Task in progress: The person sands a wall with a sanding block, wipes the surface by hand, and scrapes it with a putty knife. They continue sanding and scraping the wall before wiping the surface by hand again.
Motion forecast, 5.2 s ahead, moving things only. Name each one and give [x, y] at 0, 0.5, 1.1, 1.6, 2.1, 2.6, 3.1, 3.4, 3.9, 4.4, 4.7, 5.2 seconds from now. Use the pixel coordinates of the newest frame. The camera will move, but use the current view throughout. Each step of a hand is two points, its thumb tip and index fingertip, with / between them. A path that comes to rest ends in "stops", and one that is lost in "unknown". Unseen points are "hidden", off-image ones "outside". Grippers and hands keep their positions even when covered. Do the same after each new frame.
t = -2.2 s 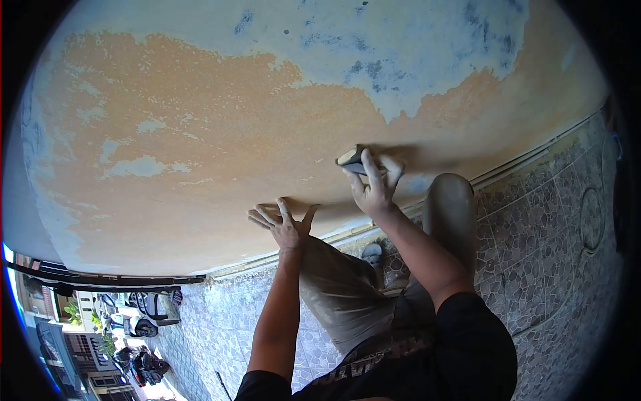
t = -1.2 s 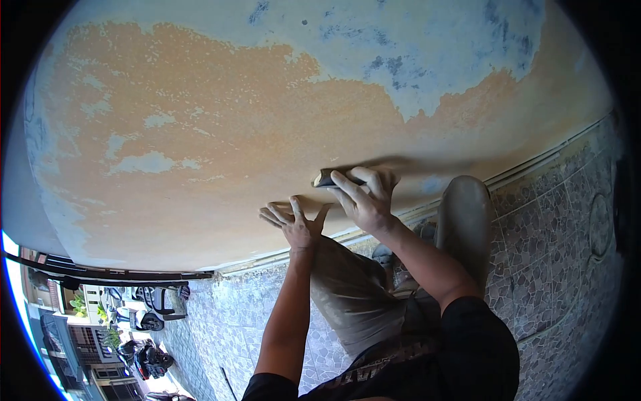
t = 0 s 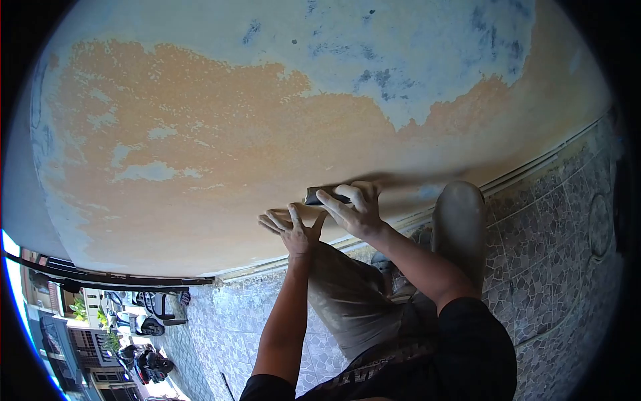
sandpaper-wrapped wooden sanding block: [322, 196] [320, 196] [395, 135] [401, 138] [373, 154] [328, 190] [322, 198] [361, 156] [325, 181] [318, 198] [346, 167] [330, 185]
right hand: [326, 202]/[315, 194] [323, 204]/[317, 193] [376, 142]/[409, 122] [379, 147]/[413, 128] [358, 164]/[378, 144] [328, 198]/[326, 185] [324, 207]/[318, 194] [347, 166]/[368, 145] [330, 190]/[329, 175] [323, 209]/[314, 197] [341, 176]/[354, 159] [330, 195]/[328, 180]

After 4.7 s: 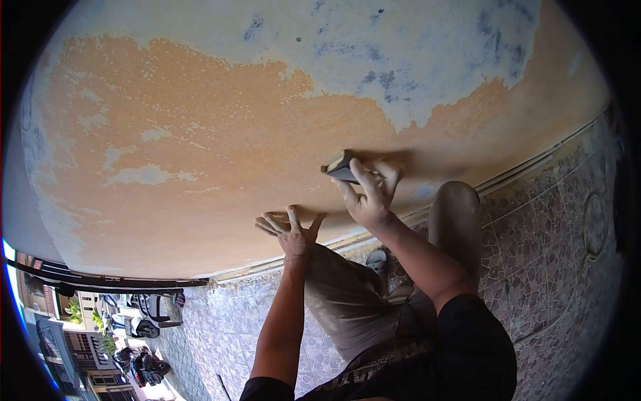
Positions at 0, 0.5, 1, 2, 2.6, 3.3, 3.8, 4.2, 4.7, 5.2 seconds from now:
sandpaper-wrapped wooden sanding block: [345, 168] [328, 187] [317, 196] [351, 162] [351, 163] [379, 141] [408, 124] [369, 142] [389, 139] [340, 169]
right hand: [339, 178]/[353, 161] [328, 197]/[327, 182] [320, 205]/[315, 193] [336, 175]/[353, 152] [341, 173]/[357, 151] [359, 152]/[392, 128] [374, 139]/[413, 117] [350, 155]/[375, 130] [342, 171]/[363, 149] [337, 180]/[347, 162]

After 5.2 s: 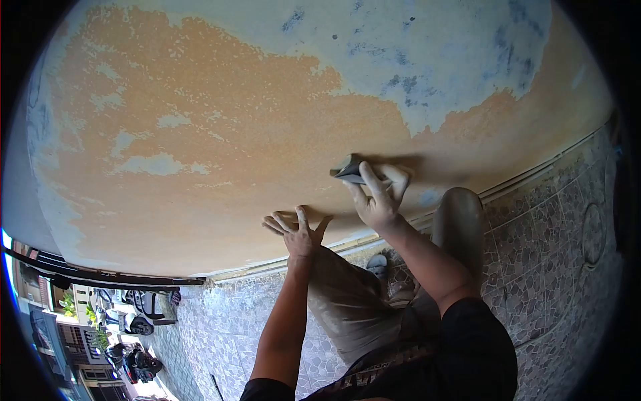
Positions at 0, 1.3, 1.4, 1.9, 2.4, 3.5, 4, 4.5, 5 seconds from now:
sandpaper-wrapped wooden sanding block: [353, 170] [337, 189] [329, 193] [364, 168] [407, 142] [333, 200] [352, 174] [387, 147] [336, 187]
right hand: [349, 182]/[361, 164] [336, 199]/[340, 182] [332, 204]/[334, 186] [352, 181]/[373, 160] [388, 149]/[422, 132] [332, 208]/[332, 193] [344, 187]/[358, 166] [370, 156]/[403, 136] [338, 196]/[341, 181]

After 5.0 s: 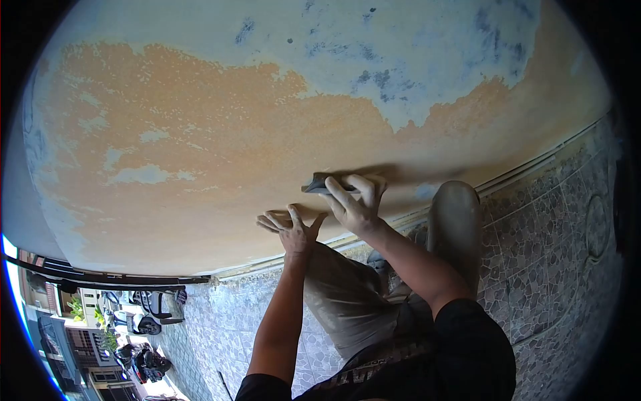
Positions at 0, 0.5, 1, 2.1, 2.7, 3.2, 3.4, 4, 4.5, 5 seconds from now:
sandpaper-wrapped wooden sanding block: [324, 184] [309, 200] [314, 205] [378, 223] [376, 229] [382, 228] [380, 228] [383, 228] [382, 229] [389, 224]
left hand: [323, 216]/[288, 202] [321, 215]/[289, 200] [316, 216]/[287, 199] [347, 206]/[309, 178] [285, 161]/[198, 146] unknown
right hand: [327, 193]/[328, 179] [318, 207]/[308, 197] [315, 218]/[313, 196] [371, 223]/[379, 206] [370, 225]/[375, 210] [376, 221]/[380, 209] [374, 223]/[378, 211] [380, 219]/[382, 213] [377, 220]/[381, 215] [385, 217]/[388, 209]

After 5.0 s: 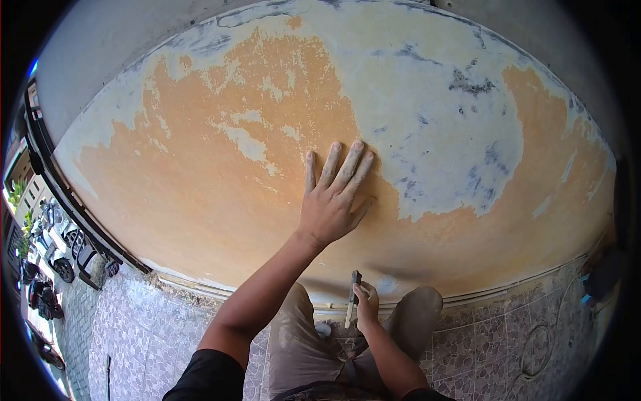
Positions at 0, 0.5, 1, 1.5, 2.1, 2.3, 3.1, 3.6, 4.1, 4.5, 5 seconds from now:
sandpaper-wrapped wooden sanding block: [355, 293] [355, 311] [342, 325] [293, 301] [305, 279] [314, 244] [333, 102] [341, 102] [343, 106] [343, 149] [354, 153]
left hand: [373, 201]/[368, 155] [342, 302]/[351, 275] [327, 320]/[342, 299] [276, 288]/[297, 281] [289, 265]/[306, 259] [296, 230]/[314, 225] [341, 105]/[329, 99] [354, 109]/[340, 111] [354, 109]/[340, 114] [354, 143]/[341, 148] [363, 146]/[350, 149]
right hand: [355, 285]/[357, 282] [373, 295]/[348, 297] [352, 312]/[325, 322] [389, 229]/[392, 214] [409, 23]/[434, 5] [410, 24]/[436, 6] [412, 28]/[435, 5] stops

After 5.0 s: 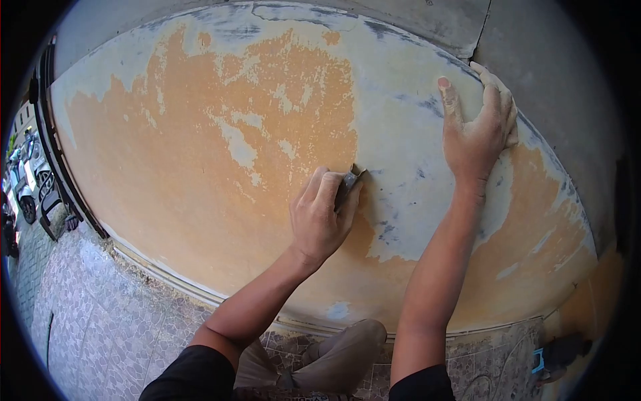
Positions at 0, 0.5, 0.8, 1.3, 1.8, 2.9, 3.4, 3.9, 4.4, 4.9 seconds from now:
sandpaper-wrapped wooden sanding block: [346, 187] [347, 172] [346, 200] [352, 200] [352, 204] [354, 167] [362, 186] [301, 187] [286, 219] [330, 145]
left hand: [356, 183]/[343, 182] [357, 172]/[344, 173] [355, 189]/[339, 194] [360, 189]/[344, 191] [358, 195]/[346, 198] [366, 174]/[352, 175] [365, 186]/[351, 187] [310, 186]/[297, 186] [295, 217]/[281, 215] [335, 145]/[320, 141]

